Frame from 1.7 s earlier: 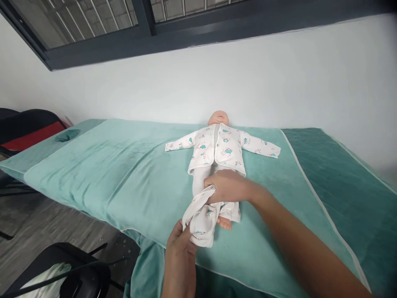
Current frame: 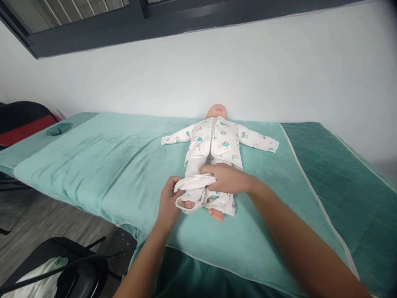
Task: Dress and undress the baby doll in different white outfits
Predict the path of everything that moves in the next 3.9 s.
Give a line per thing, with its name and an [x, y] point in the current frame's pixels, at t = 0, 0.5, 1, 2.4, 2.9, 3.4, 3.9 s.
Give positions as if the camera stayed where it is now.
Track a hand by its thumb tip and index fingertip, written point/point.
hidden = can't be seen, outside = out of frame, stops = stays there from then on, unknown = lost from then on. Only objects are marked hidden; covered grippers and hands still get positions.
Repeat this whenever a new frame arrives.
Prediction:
left hand: [188, 187]/[184, 186] [192, 190]/[186, 180] [183, 194]/[175, 189] [189, 187]/[187, 174] [183, 175]/[182, 168] [183, 171]/[187, 170] [183, 159]/[180, 162]
right hand: [207, 188]/[210, 183] [203, 176]/[206, 177] [207, 173]/[207, 171] [200, 173]/[202, 167] [201, 170]/[203, 171] [204, 164]/[201, 163] [207, 158]/[203, 162]

